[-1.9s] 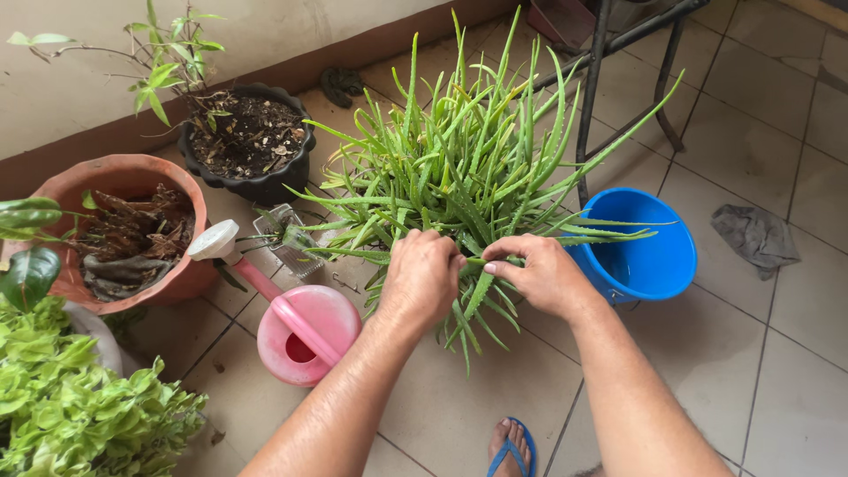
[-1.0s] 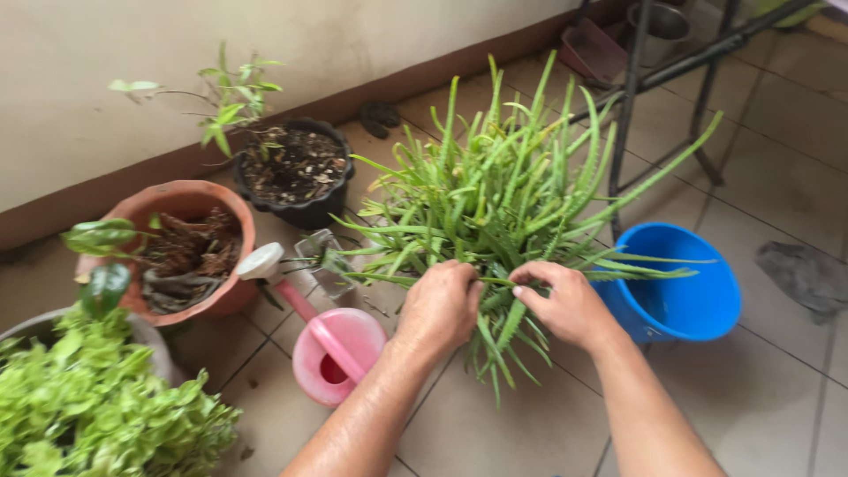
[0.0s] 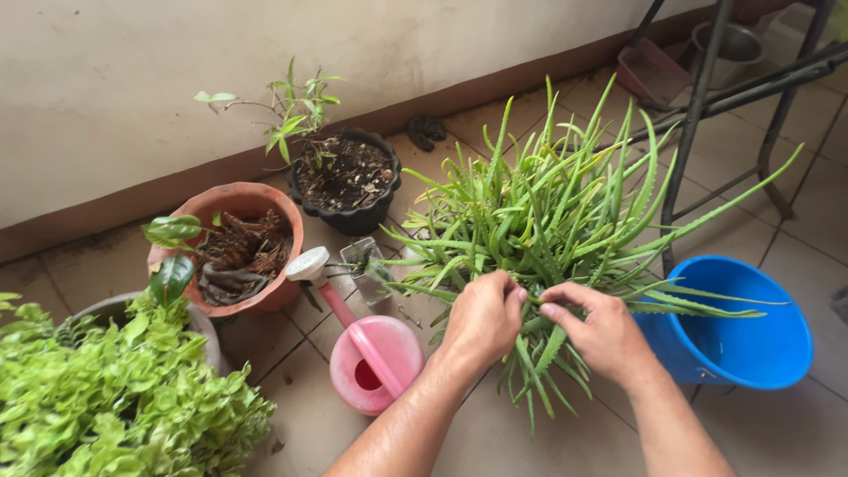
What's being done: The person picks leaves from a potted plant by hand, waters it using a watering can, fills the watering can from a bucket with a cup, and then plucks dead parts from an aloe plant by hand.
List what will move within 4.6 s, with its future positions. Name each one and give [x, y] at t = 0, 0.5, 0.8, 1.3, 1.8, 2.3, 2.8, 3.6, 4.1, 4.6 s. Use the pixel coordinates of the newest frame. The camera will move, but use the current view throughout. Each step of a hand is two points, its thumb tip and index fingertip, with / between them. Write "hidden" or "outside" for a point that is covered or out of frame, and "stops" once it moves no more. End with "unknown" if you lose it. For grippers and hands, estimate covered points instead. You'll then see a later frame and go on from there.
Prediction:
left hand: [523, 291]/[515, 294] [530, 306]/[527, 301] [526, 298]/[521, 297] [526, 293]/[517, 296] [520, 290]/[512, 296] [476, 257]/[470, 244] [460, 266]/[452, 260] [460, 271]/[461, 268] [468, 272]/[468, 266] [468, 273]/[468, 266]
right hand: [548, 311]/[546, 298] [551, 309]/[548, 293] [548, 311]/[547, 297] [544, 309]/[543, 294] [546, 306]/[545, 292] [578, 291]/[580, 281] [590, 271]/[571, 285] [564, 281]/[582, 255] [562, 319]/[569, 298] [557, 337]/[566, 303]

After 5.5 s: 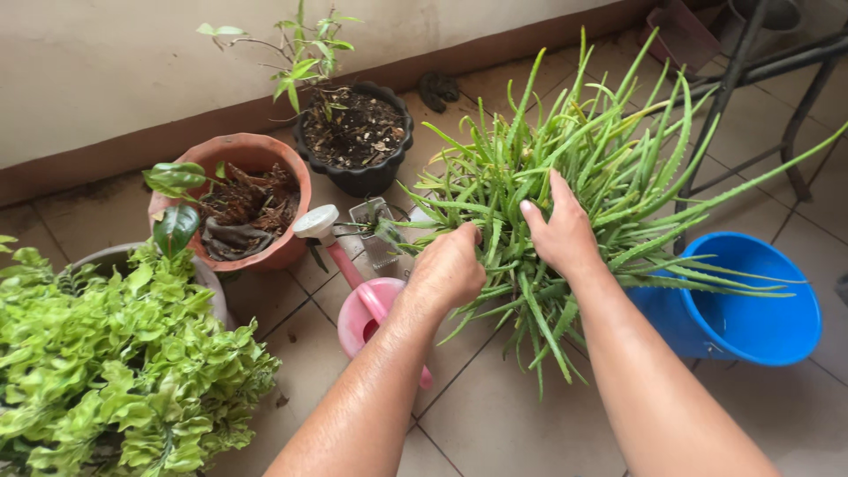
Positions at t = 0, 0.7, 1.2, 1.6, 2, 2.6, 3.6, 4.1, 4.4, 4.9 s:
small green aloe leaf piece: hidden hidden hidden hidden hidden hidden hidden [554, 258] [547, 255] [532, 247]
left hand: [466, 266]/[472, 239] [467, 262]/[476, 237] [469, 259]/[478, 239] [471, 259]/[477, 240] [474, 259]/[481, 241] [465, 247]/[472, 232] [471, 227]/[467, 212] [557, 261]/[552, 241] [544, 249]/[534, 242] [519, 238]/[508, 237]
right hand: [525, 200]/[552, 166] [576, 240]/[587, 217] [630, 225]/[674, 204] [631, 225]/[671, 212] [651, 182]/[679, 172] [619, 244]/[621, 230] [576, 263]/[581, 244] [572, 276]/[567, 258] [559, 273]/[553, 255] [545, 269]/[542, 245]

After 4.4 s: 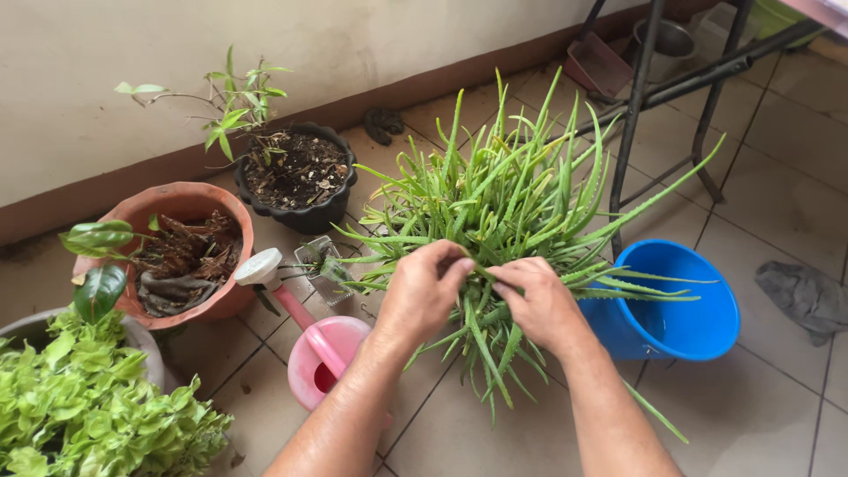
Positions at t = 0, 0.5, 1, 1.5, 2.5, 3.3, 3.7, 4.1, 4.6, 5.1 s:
small green aloe leaf piece: [482, 272] [466, 265] [468, 269] [470, 272] [458, 284] [478, 259] [469, 266] stops
left hand: [474, 266]/[467, 260] [451, 258]/[442, 258] [429, 235]/[425, 221] [458, 269]/[450, 269] [420, 250]/[427, 260] [442, 252]/[434, 250] [460, 266]/[453, 262] [467, 270]/[461, 266] [466, 275]/[458, 272] [467, 266]/[460, 267]
right hand: [497, 287]/[491, 270] [481, 285]/[478, 262] [523, 246]/[521, 238] [485, 279]/[483, 264] [482, 290]/[477, 284] [493, 265]/[489, 258] [482, 275]/[477, 262] [476, 278]/[472, 266] stops

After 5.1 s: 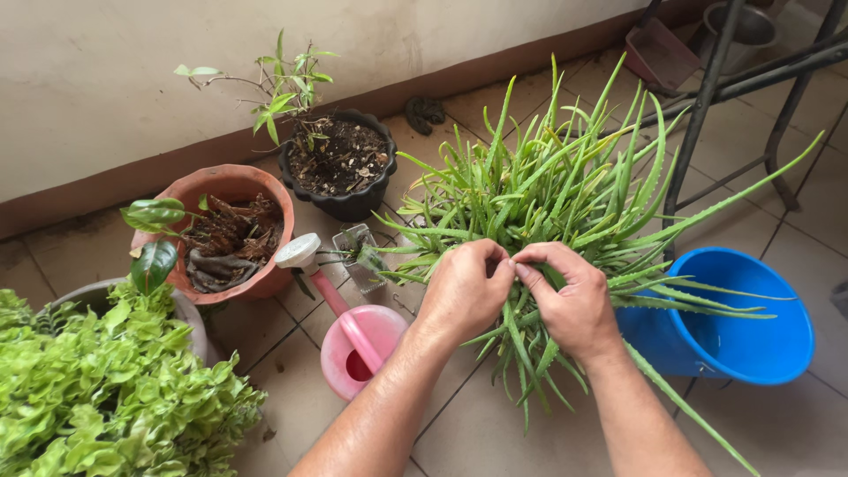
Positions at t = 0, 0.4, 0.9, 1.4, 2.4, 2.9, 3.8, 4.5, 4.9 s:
small green aloe leaf piece: [511, 261] [509, 257] [507, 259] [509, 254] [485, 228] [497, 237] [445, 211] [510, 249] [495, 237]
left hand: [512, 262]/[503, 262] [509, 256]/[499, 257] [507, 263]/[498, 261] [508, 254]/[499, 256] [482, 230]/[488, 226] [499, 240]/[496, 242] [446, 213]/[445, 213] [508, 252]/[507, 255] [495, 240]/[490, 242]
right hand: [519, 269]/[519, 257] [518, 265]/[518, 255] [514, 268]/[515, 256] [516, 262]/[516, 253] [545, 241]/[545, 229] [554, 236]/[555, 228] [638, 227]/[659, 207] [521, 263]/[515, 256] [514, 280]/[518, 271]

